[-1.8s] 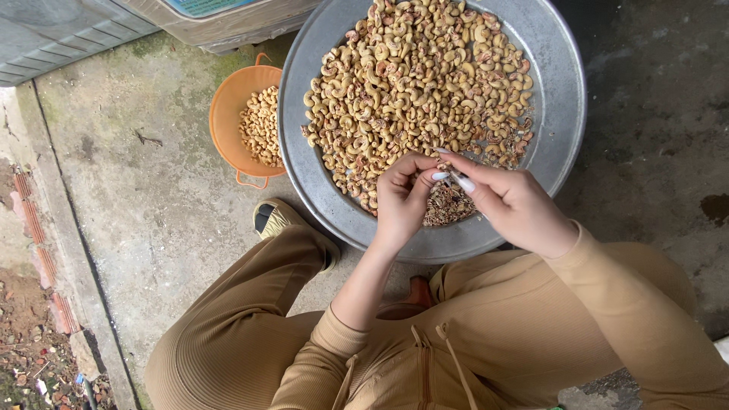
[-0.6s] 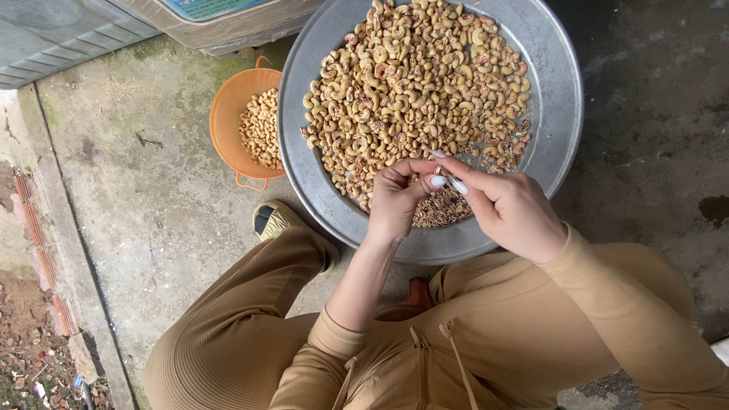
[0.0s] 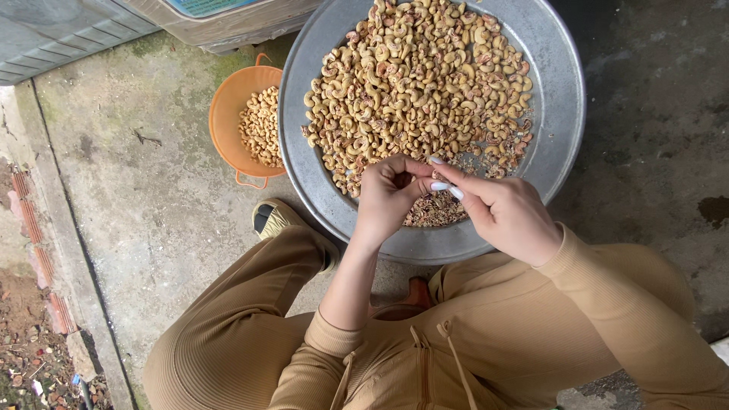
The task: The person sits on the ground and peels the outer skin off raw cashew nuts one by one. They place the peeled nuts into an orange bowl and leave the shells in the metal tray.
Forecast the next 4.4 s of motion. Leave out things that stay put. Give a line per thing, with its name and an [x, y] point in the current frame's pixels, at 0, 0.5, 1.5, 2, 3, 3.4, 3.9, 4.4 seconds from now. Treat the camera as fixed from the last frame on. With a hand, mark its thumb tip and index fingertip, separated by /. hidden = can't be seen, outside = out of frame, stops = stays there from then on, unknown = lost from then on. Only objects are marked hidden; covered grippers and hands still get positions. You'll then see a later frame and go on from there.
left hand: [447, 182]/[437, 173] [438, 172]/[433, 167] [437, 181]/[430, 178] [437, 181]/[430, 176] [438, 174]/[435, 165] [443, 175]/[441, 169] [429, 162]/[435, 168] [425, 172]/[438, 185]

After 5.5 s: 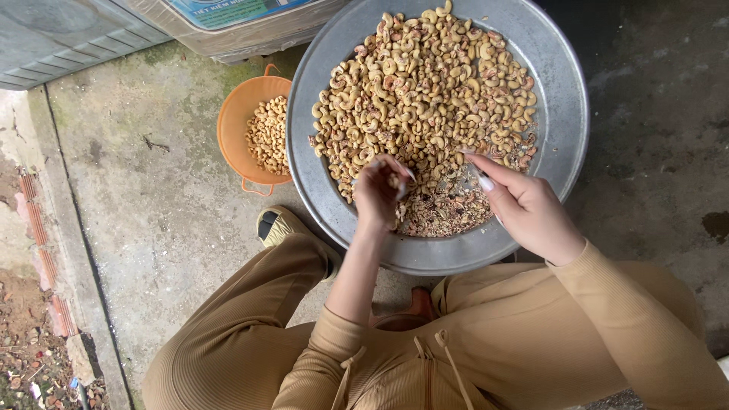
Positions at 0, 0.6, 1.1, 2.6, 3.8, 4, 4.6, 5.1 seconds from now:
small peeling knife: [477, 171] [476, 195] [466, 185] hidden [466, 190] [475, 182] [467, 195] [467, 193]
cashew nut: hidden [391, 105] [425, 161] [448, 184] [450, 180] [450, 176] [450, 184] [450, 184]
left hand: [382, 165]/[397, 163] [395, 113]/[395, 111] [422, 165]/[431, 149] [446, 182]/[462, 167] [457, 185]/[463, 174] [458, 184]/[459, 170] [463, 189]/[458, 174] [463, 191]/[457, 179]
right hand: [483, 185]/[462, 154] [493, 211]/[467, 184] [481, 193]/[455, 164] [489, 195]/[457, 162] [485, 193]/[460, 163] [489, 192]/[462, 162] [484, 201]/[455, 171] [482, 201]/[454, 171]

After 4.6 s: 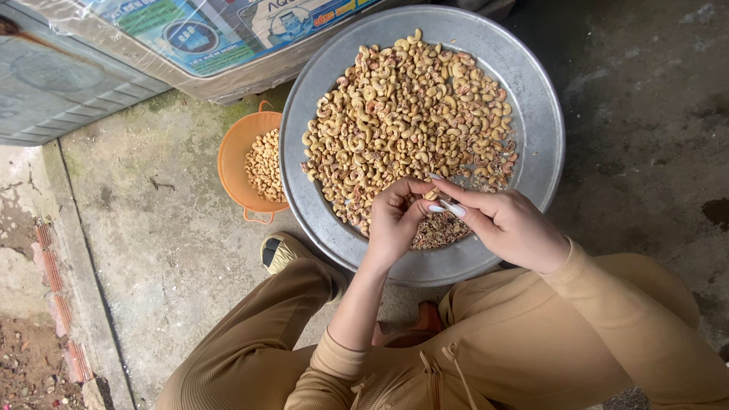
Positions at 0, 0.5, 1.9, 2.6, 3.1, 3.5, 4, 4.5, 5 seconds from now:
small peeling knife: [448, 204] [447, 202] [443, 205] [445, 205] [449, 205] [470, 190] [483, 186] [461, 192] [442, 186]
cashew nut: [431, 195] [431, 195] [430, 197] [426, 199] [432, 200] [447, 204] hidden hidden hidden
cashew nut: hidden hidden hidden hidden hidden hidden hidden [394, 158] [427, 180]
left hand: [443, 199]/[437, 186] [443, 200]/[438, 190] [440, 206]/[429, 197] [425, 206]/[422, 202] [428, 208]/[428, 205] [448, 215]/[443, 207] [396, 135]/[385, 125] [384, 151]/[386, 147] [419, 175]/[435, 173]
right hand: [464, 208]/[434, 183] [462, 208]/[432, 183] [459, 207]/[430, 183] [461, 207]/[434, 188] [464, 210]/[441, 193] [484, 196]/[453, 171] [505, 198]/[474, 174] [481, 203]/[450, 178] [462, 190]/[438, 168]

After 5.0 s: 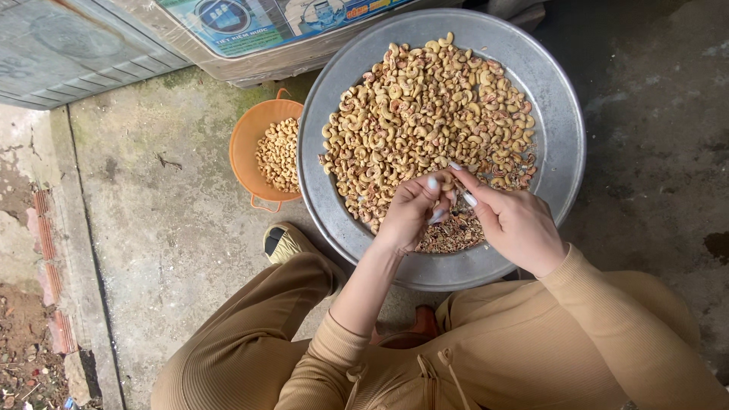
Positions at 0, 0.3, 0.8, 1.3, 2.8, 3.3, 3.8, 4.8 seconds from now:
small peeling knife: [462, 191] [464, 199] [472, 201] [473, 201] [476, 206] [477, 204] [483, 199] [491, 183]
cashew nut: [447, 184] [450, 183] [458, 186] [458, 193] [464, 191] [461, 195] [464, 195] [451, 191]
left hand: [439, 179]/[455, 178] [453, 195]/[458, 187] [462, 197]/[460, 194] [462, 203]/[460, 200] [456, 195]/[464, 209] [457, 198]/[467, 211] [460, 201]/[464, 210] [446, 196]/[452, 201]
right hand: [483, 197]/[460, 173] [479, 203]/[455, 179] [489, 204]/[462, 176] [489, 203]/[461, 178] [496, 213]/[475, 176] [490, 211]/[466, 176] [495, 200]/[467, 172] [494, 193]/[474, 163]

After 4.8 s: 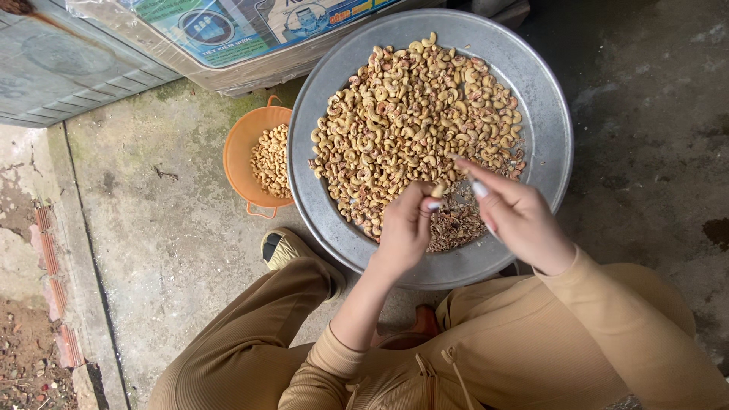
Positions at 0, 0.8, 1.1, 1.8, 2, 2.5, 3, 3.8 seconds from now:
small peeling knife: [474, 182] [469, 192] [469, 201] [451, 198] [459, 192] [450, 208] [448, 207] [458, 193]
cashew nut: hidden hidden [379, 139] [433, 184] [434, 182] [438, 194] [435, 195] [432, 200]
left hand: [432, 197]/[439, 201] [387, 142]/[371, 131] [377, 139]/[372, 138] [425, 184]/[434, 170] [430, 186]/[438, 167] [440, 203]/[442, 171] [440, 209]/[441, 181] [433, 208]/[440, 187]
right hand: [477, 192]/[456, 162] [478, 201]/[454, 175] [480, 212]/[456, 186] [469, 206]/[441, 174] [470, 202]/[445, 165] [467, 216]/[441, 183] [469, 212]/[441, 186] [463, 209]/[429, 181]

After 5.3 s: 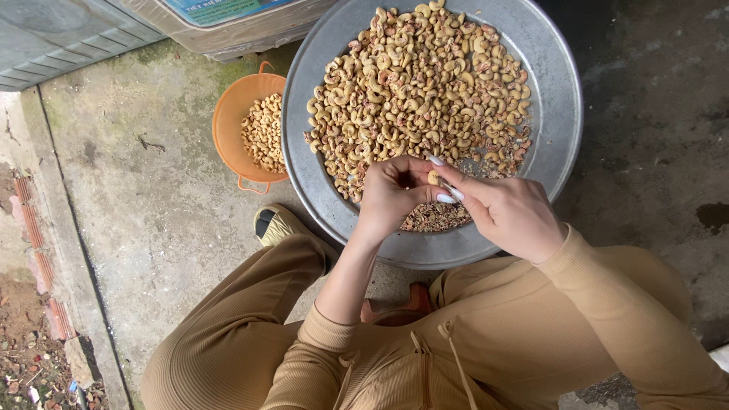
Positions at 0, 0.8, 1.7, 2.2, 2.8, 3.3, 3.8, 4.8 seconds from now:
small peeling knife: [448, 186] [451, 185] [470, 175] [462, 175] [455, 177] [450, 186] stops
left hand: [458, 198]/[444, 171] [456, 201]/[443, 176] [395, 150]/[394, 144] [380, 139]/[387, 138] [428, 167]/[440, 150] [429, 173]/[436, 155] [438, 175]/[439, 163] [436, 179]/[434, 165]
right hand: [470, 189]/[440, 165] [469, 191]/[439, 171] [485, 184]/[458, 159] [479, 185]/[461, 173] [469, 183]/[443, 161] [461, 195]/[438, 163] [466, 196]/[440, 166] [468, 192]/[440, 171]

